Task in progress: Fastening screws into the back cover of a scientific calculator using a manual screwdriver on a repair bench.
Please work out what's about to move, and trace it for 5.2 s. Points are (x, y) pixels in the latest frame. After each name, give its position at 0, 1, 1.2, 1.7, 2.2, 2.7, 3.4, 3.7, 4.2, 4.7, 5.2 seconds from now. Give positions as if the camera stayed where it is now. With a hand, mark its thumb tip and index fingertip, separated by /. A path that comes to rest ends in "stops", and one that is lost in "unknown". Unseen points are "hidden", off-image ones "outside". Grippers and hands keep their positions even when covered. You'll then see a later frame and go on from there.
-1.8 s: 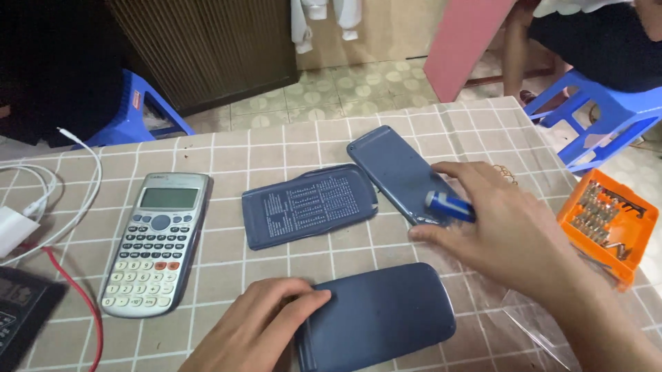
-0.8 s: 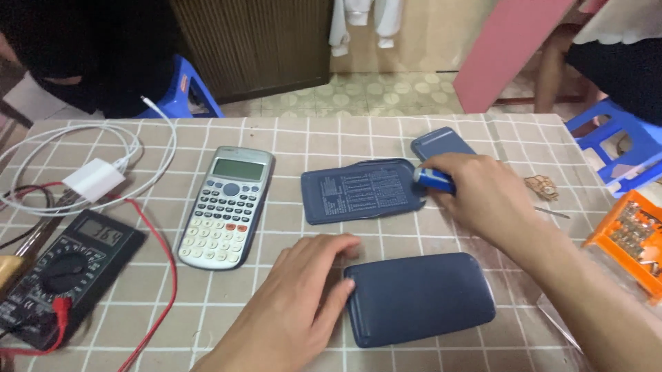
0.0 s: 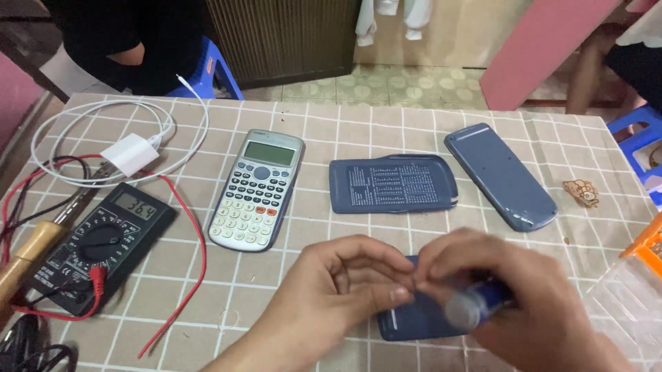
blue-handled screwdriver: (484, 300) (584, 274) (570, 285) (554, 289) (522, 295) (496, 307) (499, 284) (521, 284) (513, 296) (498, 301) (482, 302)
silver Casio calculator with dark screen and navy back: (434, 305) (464, 270) (463, 268) (455, 269) (449, 275) (429, 280) (436, 284) (444, 277) (442, 279) (433, 282) (425, 272)
left hand: (408, 294)/(405, 268) (414, 294)/(410, 262) (414, 301)/(417, 264) (415, 309)/(420, 269) (401, 316)/(423, 264) (379, 293)/(404, 258) (361, 304)/(378, 288) (374, 295)/(397, 267) (367, 304)/(406, 263) (387, 324)/(424, 291) (407, 322)/(408, 329)
right hand: (434, 289)/(438, 272) (645, 252)/(603, 241) (603, 294)/(595, 261) (586, 291)/(583, 269) (466, 309)/(498, 284) (455, 343)/(470, 276) (487, 293)/(476, 253) (531, 284)/(513, 263) (508, 316)/(498, 282) (464, 331)/(461, 300) (438, 330)/(444, 302)

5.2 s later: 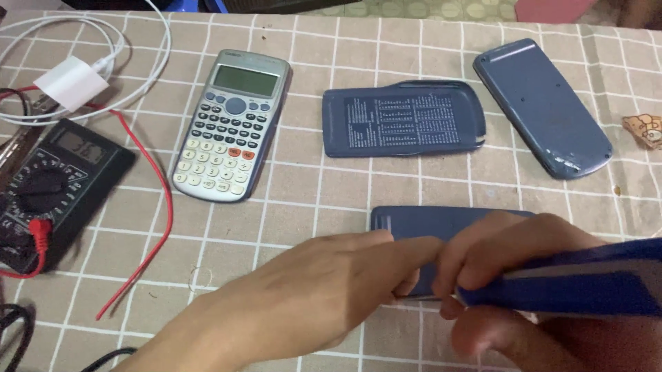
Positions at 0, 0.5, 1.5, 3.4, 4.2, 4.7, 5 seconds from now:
blue-handled screwdriver: (528, 285) (538, 291) (520, 309) (447, 232) (574, 179) outside (578, 216)
silver Casio calculator with dark screen and navy back: (445, 243) (457, 229) (471, 231) (449, 245) (481, 245) (484, 242) (459, 239)
left hand: (414, 300)/(415, 305) (441, 337)/(426, 306) (451, 337)/(437, 292) (396, 266)/(384, 277) (396, 274)/(412, 246) (399, 273)/(416, 248) (403, 280)/(425, 215)
right hand: (458, 320)/(468, 282) (463, 322)/(462, 283) (451, 304)/(438, 313) (466, 233)/(461, 234) (536, 201)/(533, 144) outside/(589, 191) (489, 246)/(514, 217)

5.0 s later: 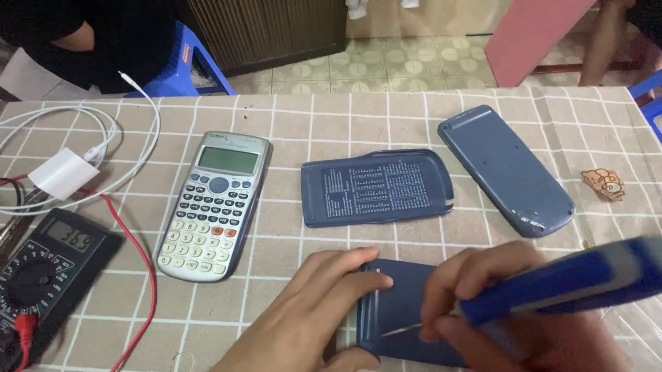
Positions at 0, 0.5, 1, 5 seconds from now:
blue-handled screwdriver: (517, 296) (488, 307) (475, 308) hidden
silver Casio calculator with dark screen and navy back: (424, 308) (410, 299) (407, 294) hidden
left hand: (374, 353)/(390, 284) (374, 349)/(385, 318) (362, 344)/(376, 331) unknown
right hand: (445, 324)/(462, 297) (435, 349)/(437, 302) (424, 340)/(420, 326) unknown

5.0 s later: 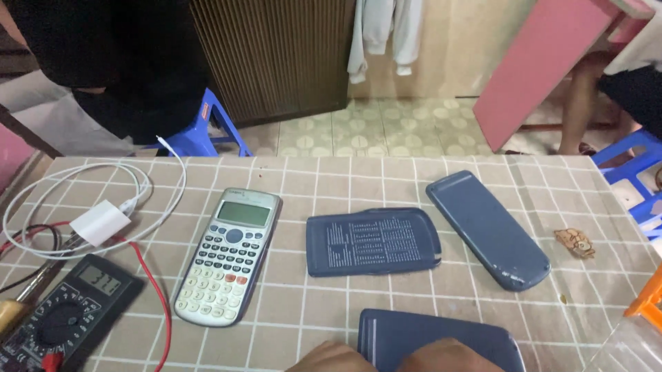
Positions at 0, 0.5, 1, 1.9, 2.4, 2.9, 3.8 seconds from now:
silver Casio calculator with dark screen and navy back: hidden (433, 336) (438, 340) (417, 337) (422, 351) (423, 365) (439, 355)

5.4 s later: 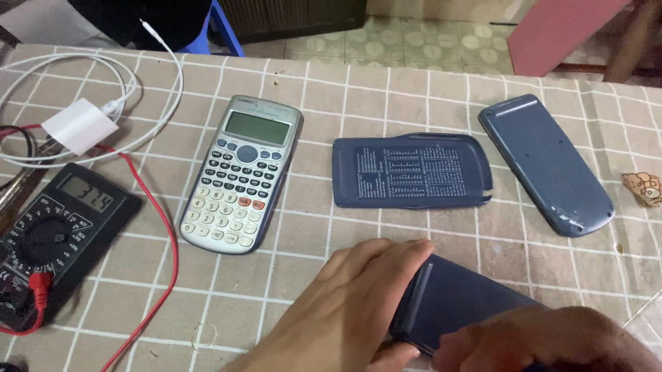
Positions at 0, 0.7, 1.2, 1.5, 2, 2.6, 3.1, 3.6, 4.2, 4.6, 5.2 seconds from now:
blue-handled screwdriver: hidden (540, 250) (527, 239) stops
silver Casio calculator with dark screen and navy back: (465, 310) (488, 306) (477, 292) (480, 313) (458, 319) (457, 297) (451, 301) (444, 293) (444, 293) (455, 303) (445, 300)
left hand: (405, 354)/(427, 244) (415, 343)/(428, 229) (433, 339)/(425, 237) (425, 297)/(421, 268) (424, 296)/(407, 247) (416, 290)/(399, 204) (412, 296)/(403, 213) (409, 291)/(399, 201) (413, 294)/(410, 200) (417, 308)/(410, 209) (416, 292)/(412, 201)

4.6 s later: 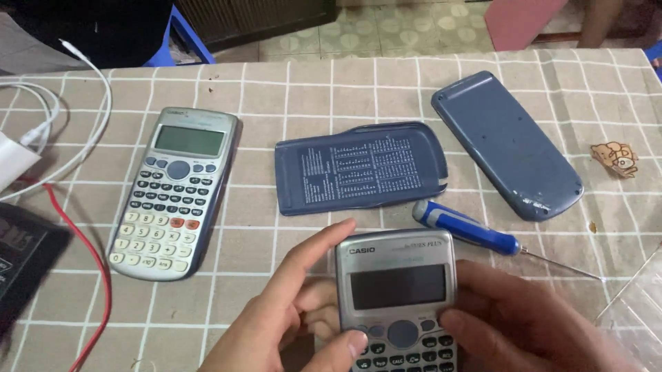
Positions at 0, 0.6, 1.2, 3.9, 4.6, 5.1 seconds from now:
silver Casio calculator with dark screen and navy back: (401, 328) (396, 322) (407, 333) (425, 362) (411, 340) (404, 320)
left hand: (362, 336)/(356, 221) (353, 322)/(349, 216) (370, 343)/(363, 234) unknown
right hand: (452, 355)/(425, 262) (465, 343)/(437, 255) (431, 306)/(410, 230) (457, 329)/(435, 274) (448, 328)/(428, 272) (443, 317)/(427, 264)

